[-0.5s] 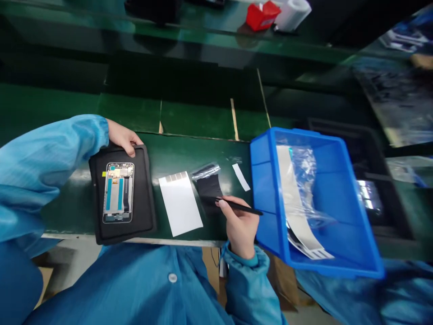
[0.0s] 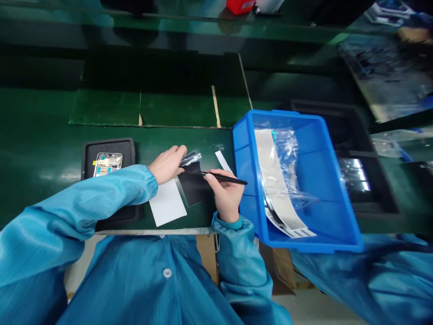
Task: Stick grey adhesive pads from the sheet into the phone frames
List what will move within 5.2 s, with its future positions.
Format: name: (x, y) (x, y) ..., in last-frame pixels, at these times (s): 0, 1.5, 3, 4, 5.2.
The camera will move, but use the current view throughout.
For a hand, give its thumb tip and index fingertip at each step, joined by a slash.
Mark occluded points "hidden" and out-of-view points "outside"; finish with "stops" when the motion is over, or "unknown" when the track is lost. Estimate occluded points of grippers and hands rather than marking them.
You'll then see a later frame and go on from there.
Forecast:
black tweezers: (223, 178) (211, 173) (138, 161) (120, 157) (119, 157)
clear film with black stickers: (193, 180) (191, 183) (197, 169) stops
left hand: (182, 171)/(185, 159) (184, 168)/(186, 169) (93, 182)/(88, 188) (103, 181)/(104, 177) (103, 181)/(103, 175)
right hand: (206, 174)/(210, 171) (195, 169)/(198, 167) (117, 165)/(127, 162) (104, 163)/(112, 164) (103, 163)/(111, 163)

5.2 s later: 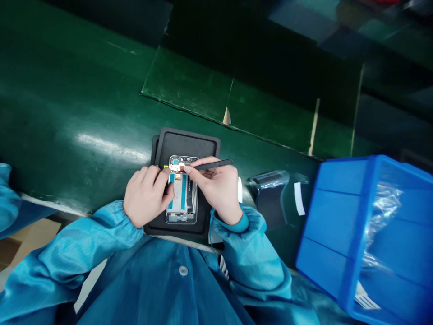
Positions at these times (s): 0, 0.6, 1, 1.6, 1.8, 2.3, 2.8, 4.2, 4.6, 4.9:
black tweezers: (208, 165) (208, 166) (209, 173) (278, 205) (268, 210) (272, 200) (270, 198) (286, 209) (296, 232) (281, 236)
small grey adhesive pad: hidden hidden hidden hidden hidden hidden (237, 188) (245, 192) (234, 206) (233, 214)
left hand: (171, 183)/(168, 174) (171, 183)/(171, 169) (174, 187)/(180, 172) (177, 186)/(183, 173) (220, 186)/(219, 179) (227, 190)/(226, 184) (231, 183)/(227, 184) (233, 189)/(234, 185) (235, 206)/(234, 210) (231, 213)/(229, 217)
right hand: (184, 166)/(190, 167) (185, 166)/(189, 167) (188, 171)/(193, 170) (255, 195)/(261, 190) (250, 202)/(253, 198) (256, 194)/(257, 189) (254, 193)/(254, 188) (267, 200)/(271, 198) (266, 220)/(273, 215) (251, 227)/(257, 220)

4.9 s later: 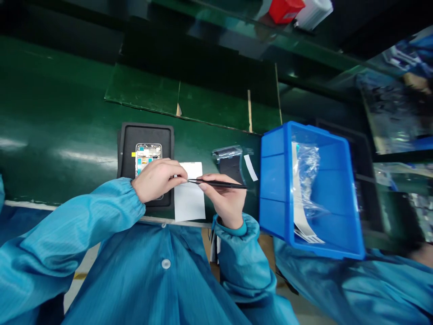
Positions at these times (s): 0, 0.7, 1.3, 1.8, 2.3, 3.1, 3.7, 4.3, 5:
black tweezers: (218, 183) (215, 184) (214, 183) (199, 185) (194, 185) (194, 189) (205, 189) (202, 188) (213, 183)
small grey adhesive pad: (188, 180) (182, 181) (181, 180) (181, 183) (181, 183) (184, 184) (189, 187) (186, 185) (180, 182)
left hand: (185, 178)/(185, 182) (178, 178)/(178, 181) (177, 178)/(176, 180) (178, 178)/(174, 180) (176, 178)/(173, 180) (179, 181)/(175, 183) (181, 179)/(176, 182) (181, 185)/(179, 185) (177, 182)/(176, 184)
right hand: (198, 183)/(203, 178) (195, 184)/(200, 179) (195, 181)/(199, 178) (181, 183)/(183, 185) (183, 185)/(181, 185) (188, 189)/(185, 191) (192, 188)/(191, 188) (189, 187)/(188, 187) (200, 183)/(195, 185)

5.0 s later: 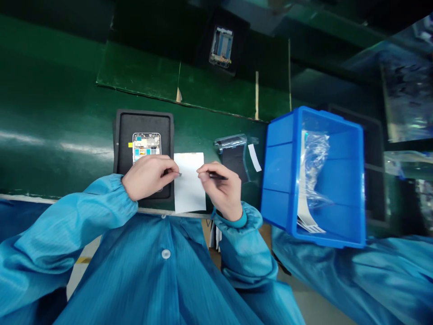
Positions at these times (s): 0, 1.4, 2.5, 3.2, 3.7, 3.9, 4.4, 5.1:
black tweezers: (215, 175) (186, 159) (171, 151) (170, 151) (170, 151) (169, 153) (172, 151) (171, 150)
small grey adhesive pad: (180, 174) (155, 160) (148, 149) stops
left hand: (177, 174)/(176, 176) (133, 152)/(135, 149) (134, 164)/(136, 155) (137, 164)/(139, 153) (140, 165)/(143, 151) (140, 165)/(144, 151) (139, 165)/(147, 152) (139, 169)/(144, 155)
right hand: (201, 175)/(196, 177) (170, 155)/(172, 155) (153, 147)/(156, 149) (153, 146)/(156, 149) (153, 147)/(156, 149) (153, 148)/(156, 149) (156, 146)/(157, 148) (156, 145)/(158, 146)

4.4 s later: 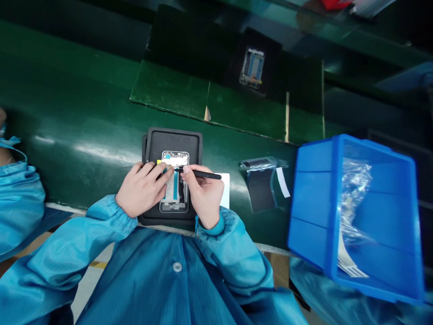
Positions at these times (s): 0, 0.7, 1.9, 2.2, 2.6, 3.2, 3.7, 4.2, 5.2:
black tweezers: (201, 173) (201, 173) (264, 225) (259, 209) (255, 196) (251, 183) stops
black tray with phone frame: (174, 177) (174, 177) (111, 149) (90, 144) (82, 143) (82, 143) (82, 143) hidden hidden
left hand: (164, 183)/(172, 170) (165, 187)/(169, 173) (75, 153)/(72, 152) (80, 137)/(69, 129) (158, 151)/(157, 137) (221, 180)/(217, 176) (220, 180)/(214, 180) (219, 181)/(214, 180) (215, 181)/(212, 179)
right hand: (185, 168)/(185, 168) (186, 166)/(186, 166) (256, 224)/(245, 212) unknown

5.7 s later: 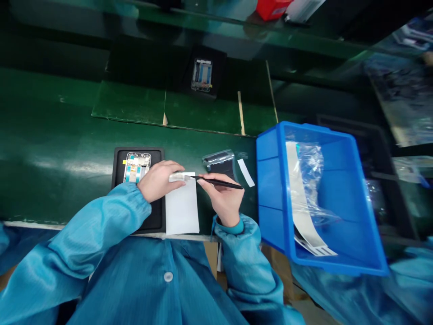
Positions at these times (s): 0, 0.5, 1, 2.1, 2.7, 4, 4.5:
black tweezers: (219, 182) (201, 189) (184, 189) (155, 167) (155, 167) (163, 171) (172, 186)
white sheet of grey adhesive pads: (181, 204) (176, 181) stops
small grey adhesive pad: (187, 176) (169, 184) (157, 187) (137, 172) stops
left hand: (181, 181)/(184, 171) (164, 184)/(165, 186) (150, 185)/(151, 181) (129, 186)/(128, 178) (128, 185)/(129, 178) (133, 185)/(138, 172) (130, 188)/(134, 177)
right hand: (198, 179)/(203, 175) (180, 189)/(185, 184) (165, 189)/(171, 185) (137, 169)/(145, 168) (138, 169)/(144, 169) (146, 172)/(152, 170) (155, 185)/(160, 182)

